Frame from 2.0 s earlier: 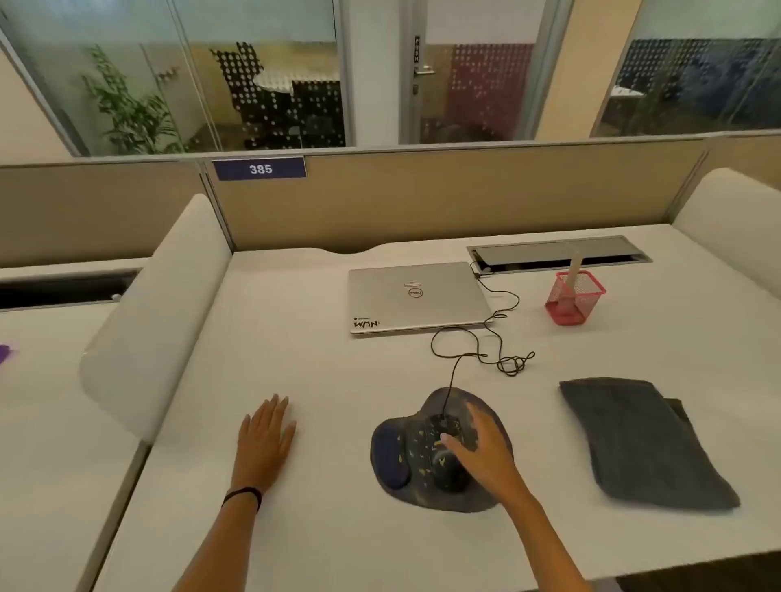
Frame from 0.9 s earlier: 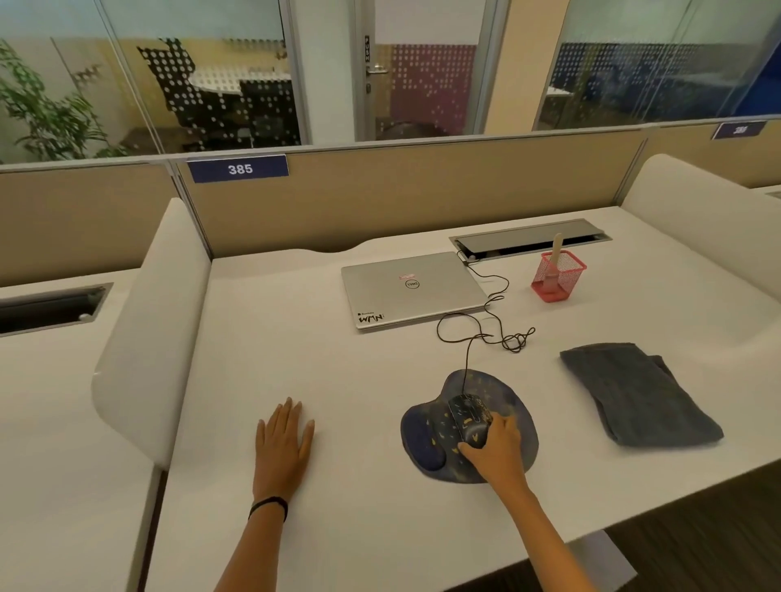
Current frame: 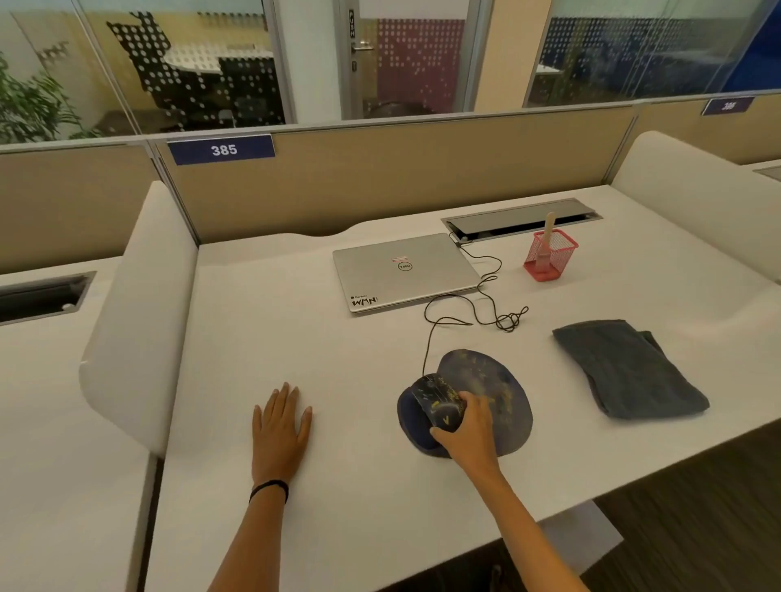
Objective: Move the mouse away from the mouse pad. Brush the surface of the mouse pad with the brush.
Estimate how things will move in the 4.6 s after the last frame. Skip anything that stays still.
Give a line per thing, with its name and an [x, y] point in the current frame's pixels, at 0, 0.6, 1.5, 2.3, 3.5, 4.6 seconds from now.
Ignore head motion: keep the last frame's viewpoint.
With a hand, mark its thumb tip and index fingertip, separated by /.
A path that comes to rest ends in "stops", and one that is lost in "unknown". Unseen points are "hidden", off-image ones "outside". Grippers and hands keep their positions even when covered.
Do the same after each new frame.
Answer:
black wired computer mouse: [439, 402] [363, 430] [355, 437] stops
left hand: [307, 410]/[293, 387] [308, 410]/[291, 387] [309, 413]/[295, 389] [360, 348]/[353, 332] [453, 337]/[435, 321] [453, 344]/[432, 322]
right hand: [429, 427]/[459, 391] [362, 456]/[383, 411] [341, 467]/[367, 433] [436, 395]/[424, 389] [582, 226]/[574, 221] [551, 239]/[554, 241]

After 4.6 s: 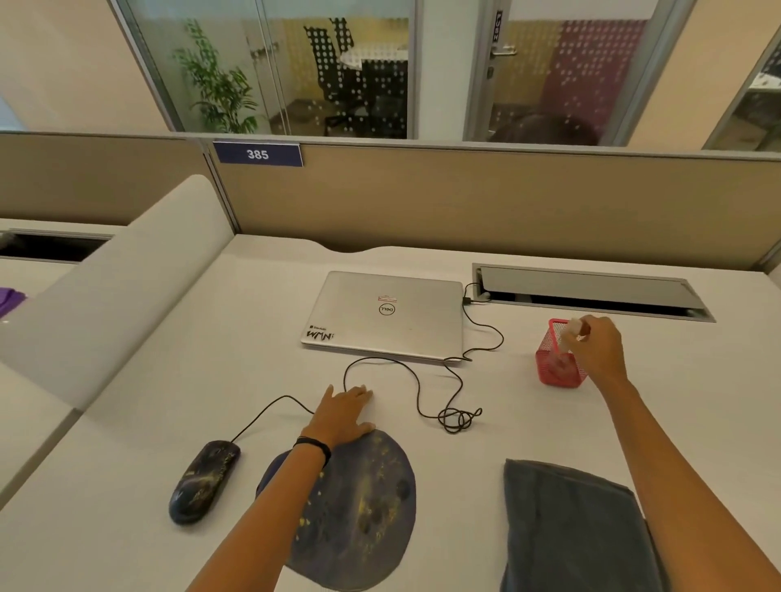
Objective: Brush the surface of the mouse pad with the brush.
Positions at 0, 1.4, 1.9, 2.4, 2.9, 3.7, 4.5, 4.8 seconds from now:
small beige-handled brush: [567, 342] [376, 438] [376, 434] [374, 434] [379, 434] [399, 441] [407, 471] [405, 465]
left hand: [374, 420]/[370, 385] [360, 442]/[363, 400] [359, 442]/[363, 399] [359, 443]/[363, 400] [358, 441]/[363, 400] [359, 440]/[372, 417] [355, 454]/[372, 421] [353, 454]/[373, 413]
right hand: [567, 335]/[572, 338] [373, 449]/[362, 438] [367, 434]/[361, 426] [365, 432]/[361, 431] [372, 429]/[371, 430] [395, 429]/[391, 435] [403, 455]/[398, 463] [403, 453]/[396, 460]

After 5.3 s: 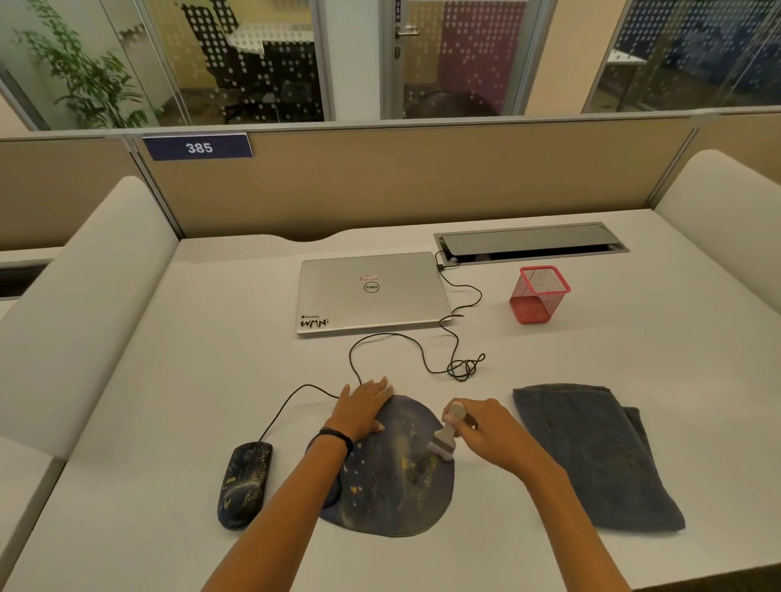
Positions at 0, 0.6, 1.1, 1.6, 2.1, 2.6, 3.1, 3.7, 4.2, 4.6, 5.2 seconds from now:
small beige-handled brush: [448, 432] [442, 433] [436, 429] [429, 398] [421, 395] [418, 406] [411, 400] [431, 417] [434, 414] [432, 424] [434, 421]
right hand: [449, 413]/[442, 421] [437, 419]/[433, 425] [436, 415]/[430, 423] [433, 386]/[426, 391] [424, 377]/[421, 390] [414, 390]/[412, 399] [410, 384]/[409, 392] [430, 394]/[424, 405] [436, 399]/[430, 406] [432, 408]/[427, 414] [435, 406]/[431, 410]

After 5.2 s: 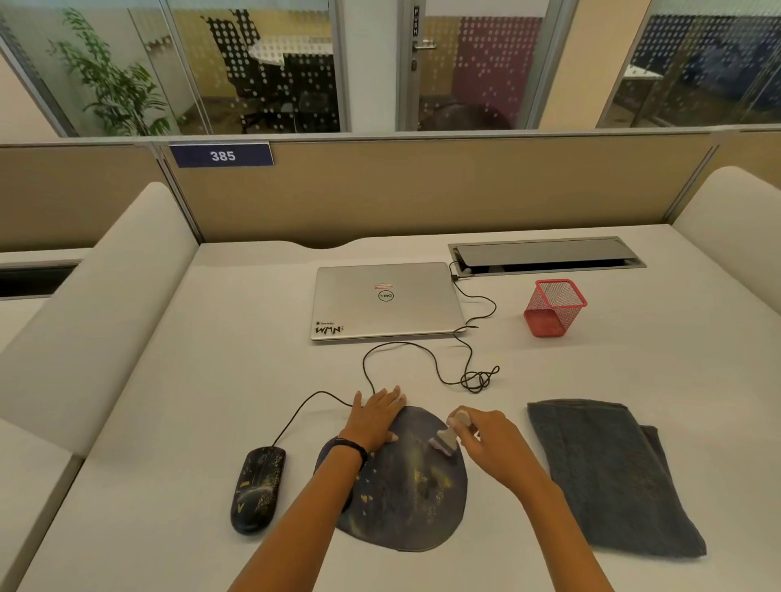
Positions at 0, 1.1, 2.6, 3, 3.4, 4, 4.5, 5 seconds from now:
small beige-handled brush: [449, 433] [445, 439] [424, 414] [421, 429] [423, 427] [426, 418] [418, 428] [415, 431]
right hand: [451, 418]/[446, 422] [442, 427]/[437, 431] [427, 404]/[421, 411] [421, 416]/[421, 424] [424, 409]/[429, 424] [428, 398]/[432, 416] [414, 412]/[422, 426] [412, 414]/[416, 422]

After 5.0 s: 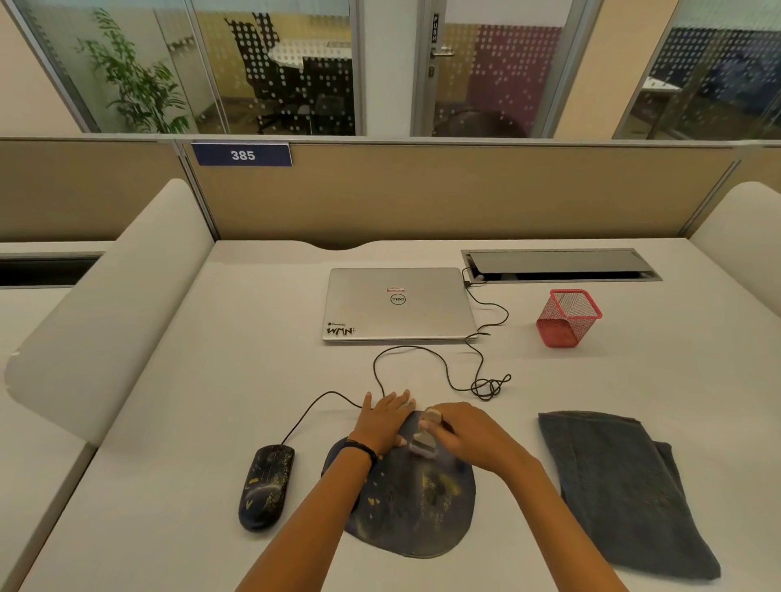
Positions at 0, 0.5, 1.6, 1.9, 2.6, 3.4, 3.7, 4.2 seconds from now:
small beige-handled brush: [426, 436] [430, 437] [430, 456] [436, 431] [440, 435] [451, 463] [445, 460] [451, 484]
left hand: [403, 435]/[412, 395] [402, 435]/[412, 395] [402, 436]/[412, 395] [410, 433]/[421, 402] [418, 477]/[424, 416] [420, 467]/[423, 410] stops
right hand: [424, 419]/[427, 427] [428, 425]/[431, 431] [429, 443]/[430, 447] [438, 430]/[432, 423] [432, 433]/[433, 433] [451, 461]/[445, 468] [448, 460]/[438, 462] [454, 481]/[446, 490]

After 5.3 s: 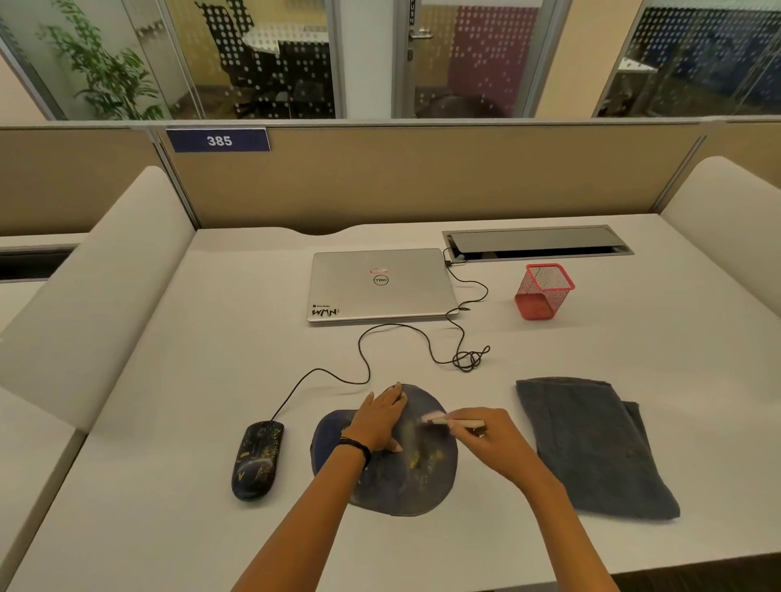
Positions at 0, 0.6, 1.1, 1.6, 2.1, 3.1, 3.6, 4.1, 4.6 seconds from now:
small beige-handled brush: [449, 421] [451, 440] [459, 453] [461, 465] [456, 466] [429, 461] [422, 460] [427, 459] [422, 472]
right hand: [449, 423]/[438, 425] [452, 444]/[445, 452] [456, 454]/[448, 463] [457, 451]/[460, 474] [447, 453]/[453, 476] [432, 459]/[427, 463] [425, 459]/[419, 462] [426, 458]/[421, 459] [421, 468]/[416, 472]

